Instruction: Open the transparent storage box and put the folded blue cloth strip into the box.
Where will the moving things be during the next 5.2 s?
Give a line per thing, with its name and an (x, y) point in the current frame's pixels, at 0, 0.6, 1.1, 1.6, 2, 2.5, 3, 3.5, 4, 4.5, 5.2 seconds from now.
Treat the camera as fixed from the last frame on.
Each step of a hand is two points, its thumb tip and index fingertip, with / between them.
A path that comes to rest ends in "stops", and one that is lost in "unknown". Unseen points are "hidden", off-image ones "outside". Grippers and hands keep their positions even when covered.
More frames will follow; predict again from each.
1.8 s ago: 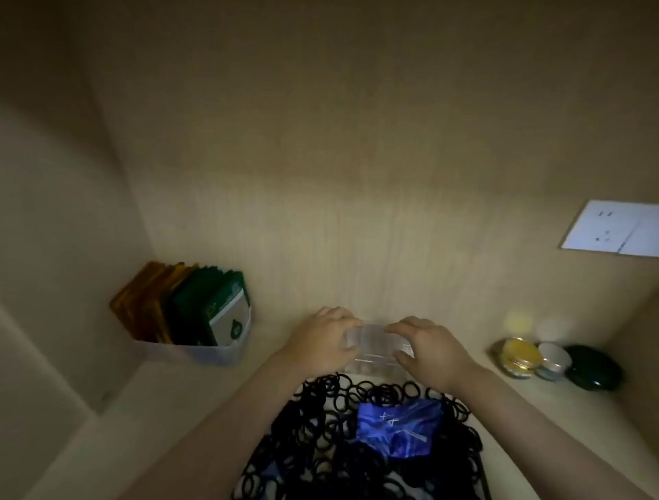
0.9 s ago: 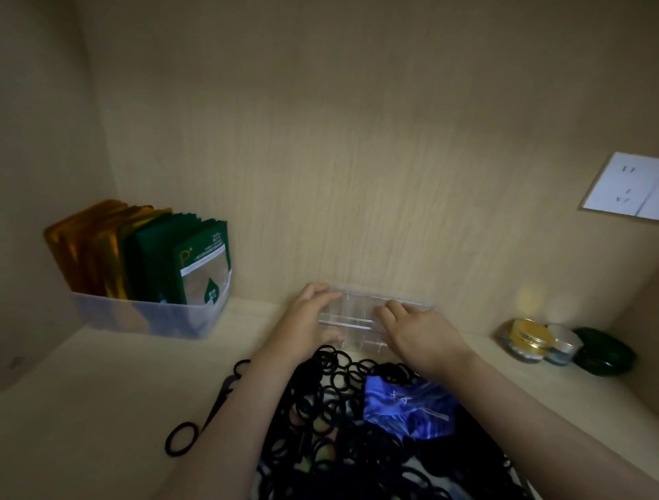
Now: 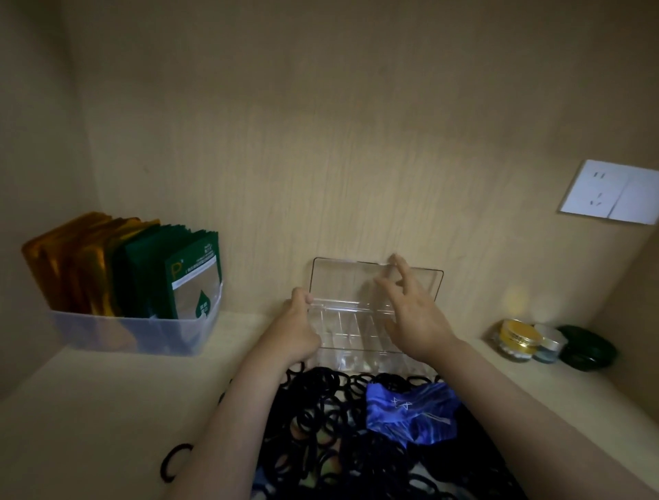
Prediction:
transparent storage box with hinged lid: (371, 318) (382, 324) (399, 358) stops
blue cloth strip: (411, 412) (411, 412) (415, 419) (413, 391) (380, 340) (386, 344) (399, 348) (360, 327) (354, 324) (384, 333) (378, 321)
left hand: (314, 337)/(315, 302) (328, 340)/(349, 313) (395, 399)/(393, 384) (396, 340)/(399, 344) (374, 270)/(383, 271) (381, 270)/(390, 271) (401, 283)/(411, 287) (348, 240)/(355, 255) (370, 273)/(338, 228) (397, 310)/(395, 302) (383, 297)/(386, 296)
right hand: (390, 319)/(380, 279) (382, 347)/(366, 313) (407, 424)/(392, 394) (401, 347)/(394, 335) (400, 319)/(389, 316) (404, 283)/(388, 287) (411, 276)/(415, 287) (378, 325)/(374, 329) (367, 317)/(366, 318) (388, 293)/(380, 297) (383, 308)/(377, 308)

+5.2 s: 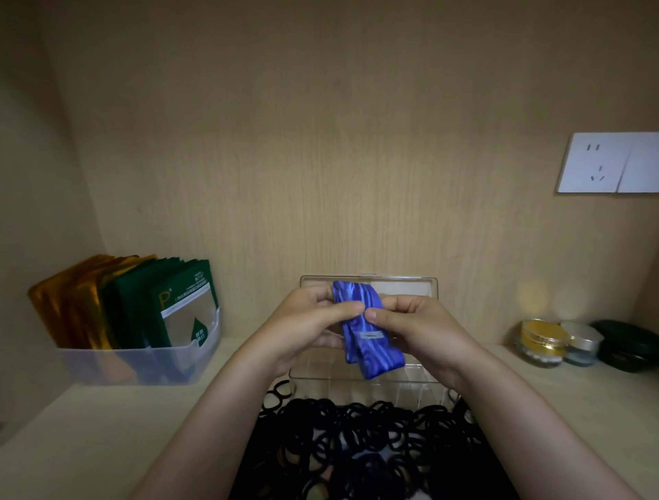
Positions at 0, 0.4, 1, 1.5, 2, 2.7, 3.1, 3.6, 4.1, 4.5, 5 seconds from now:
blue cloth strip: (366, 330) (371, 317) (369, 327) (369, 334) (367, 328) (367, 330) (358, 321) (366, 326) (326, 332) (310, 337) (300, 361)
left hand: (361, 303)/(366, 301) (356, 284)/(371, 287) (355, 299)/(362, 294) (367, 310)/(366, 311) (361, 302)/(367, 304) (361, 303)/(369, 311) (355, 317)/(358, 305) (364, 317)/(370, 318) (332, 350)/(326, 326) (284, 340)/(291, 331) (295, 361)/(298, 330)
right hand: (366, 315)/(362, 316) (372, 296)/(360, 299) (375, 312)/(366, 300) (381, 300)/(368, 309) (374, 304)/(363, 312) (375, 313)/(367, 313) (369, 320)/(363, 301) (375, 322)/(359, 305) (323, 334)/(319, 342) (311, 336)/(317, 340) (294, 349)/(310, 349)

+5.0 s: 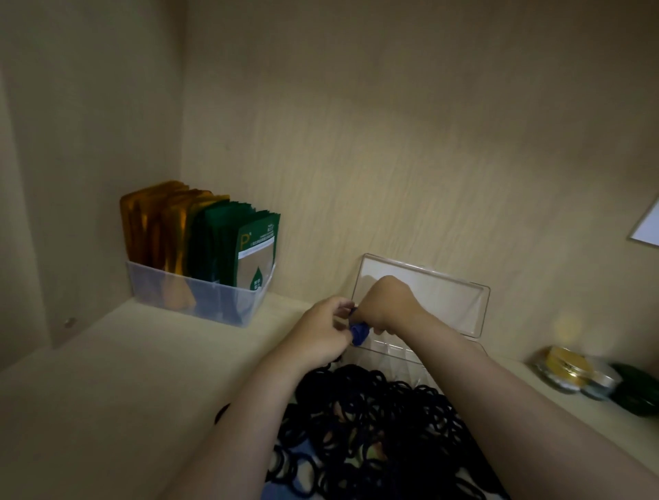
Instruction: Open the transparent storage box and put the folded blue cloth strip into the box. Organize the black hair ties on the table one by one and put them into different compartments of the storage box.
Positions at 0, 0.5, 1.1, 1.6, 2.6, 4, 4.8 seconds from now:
blue cloth strip: (358, 331) (357, 332) (357, 324) (357, 326) (355, 345) stops
bunch of black hair ties: hidden hidden hidden hidden hidden (379, 358) (344, 347)
left hand: (351, 330)/(355, 303) (351, 334)/(363, 310) (351, 335)/(362, 312) (352, 334)/(360, 309) (351, 320)/(359, 308) (385, 338)/(393, 347) (344, 338)/(357, 329)
right hand: (350, 319)/(369, 322) (357, 323)/(357, 319) (368, 325)/(352, 316) (366, 320)/(355, 309) (385, 331)/(370, 323) (378, 354)/(384, 367) (366, 396)/(356, 380)

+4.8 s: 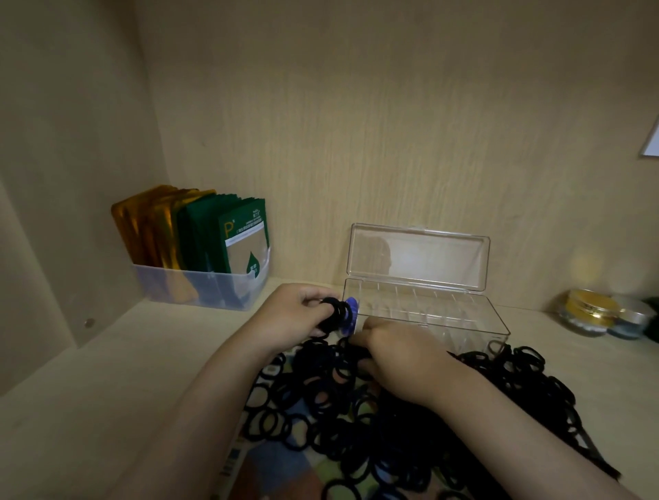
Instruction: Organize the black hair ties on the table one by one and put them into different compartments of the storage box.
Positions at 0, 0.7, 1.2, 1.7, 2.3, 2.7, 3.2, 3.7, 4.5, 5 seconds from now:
bunch of black hair ties: (334, 314) (372, 312) (369, 308) (373, 310) (378, 314) (364, 290) (357, 312) (355, 319) hidden hidden
left hand: (331, 306)/(344, 295) (365, 299)/(375, 301) (358, 310)/(369, 305) (367, 300)/(384, 300) (377, 320)/(371, 306) (346, 304)/(354, 282) (367, 323)/(364, 288) (362, 320)/(363, 283) (297, 318)/(303, 310) (272, 313)/(277, 318)
right hand: (361, 358)/(352, 345) (371, 313)/(373, 323) (381, 300)/(380, 307) (366, 294)/(363, 277) (376, 311)/(367, 310) (365, 282)/(374, 290) (370, 307)/(378, 314) (371, 308)/(361, 310) (332, 302)/(321, 305) (307, 307)/(302, 310)

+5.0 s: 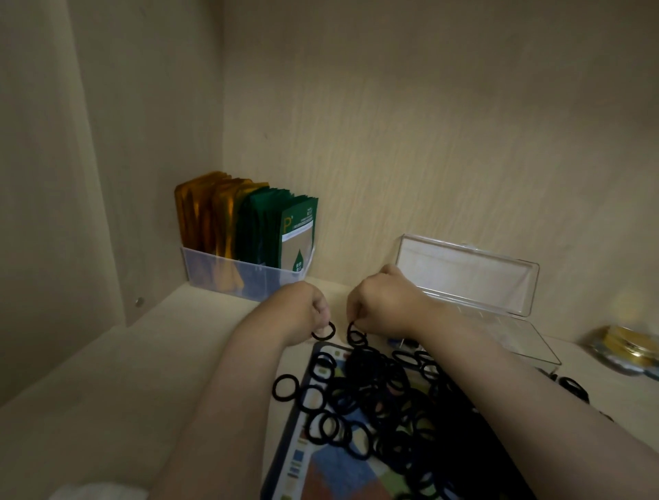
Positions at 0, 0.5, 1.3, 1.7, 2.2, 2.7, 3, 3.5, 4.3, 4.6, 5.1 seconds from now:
bunch of black hair ties: (356, 334) (355, 321) (369, 362) (419, 323) (430, 325) (428, 320) (436, 330) (430, 293) (415, 309) stops
left hand: (322, 314)/(325, 320) (327, 361)/(331, 353) (354, 313)/(363, 314) (409, 318)/(410, 312) (434, 326)/(440, 318) (427, 319)/(423, 310) (432, 327)/(434, 317) (415, 313)/(414, 285) (420, 324)/(417, 293) (419, 326)/(411, 289) (414, 323)/(410, 285)
right hand: (356, 312)/(350, 314) (354, 312)/(347, 312) (370, 366)/(368, 362) (425, 327)/(412, 321) (428, 325)/(433, 323) (436, 318)/(429, 303) (440, 330)/(427, 332) (431, 290)/(436, 296) (423, 300)/(415, 297) (419, 318)/(416, 332) (435, 312)/(410, 308)

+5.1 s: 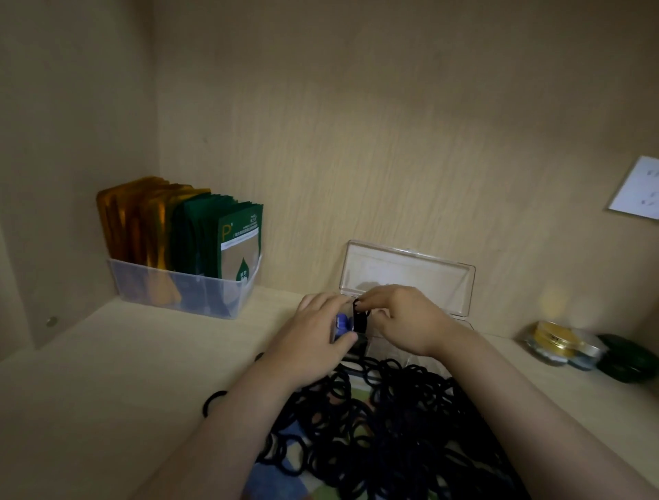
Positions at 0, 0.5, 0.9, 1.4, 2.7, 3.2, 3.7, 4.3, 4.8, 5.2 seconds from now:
bunch of black hair ties: hidden hidden hidden (394, 384) (391, 363) (365, 346) (365, 352) (396, 357) (354, 341) (362, 349)
left hand: (356, 329)/(354, 291) (363, 337)/(363, 298) (355, 325)/(359, 309) (393, 398)/(387, 369) (391, 367)/(392, 361) (363, 338)/(366, 346) (365, 346)/(363, 359) (394, 336)/(401, 362) (355, 336)/(354, 338) (364, 345)/(364, 346)
right hand: (378, 317)/(354, 314) (361, 321)/(364, 335) (395, 312)/(372, 309) (406, 395)/(393, 377) (389, 365)/(390, 362) (402, 367)/(400, 353) (414, 403)/(407, 402) (394, 352)/(396, 351) (390, 387)/(387, 383) (387, 402)/(390, 400)

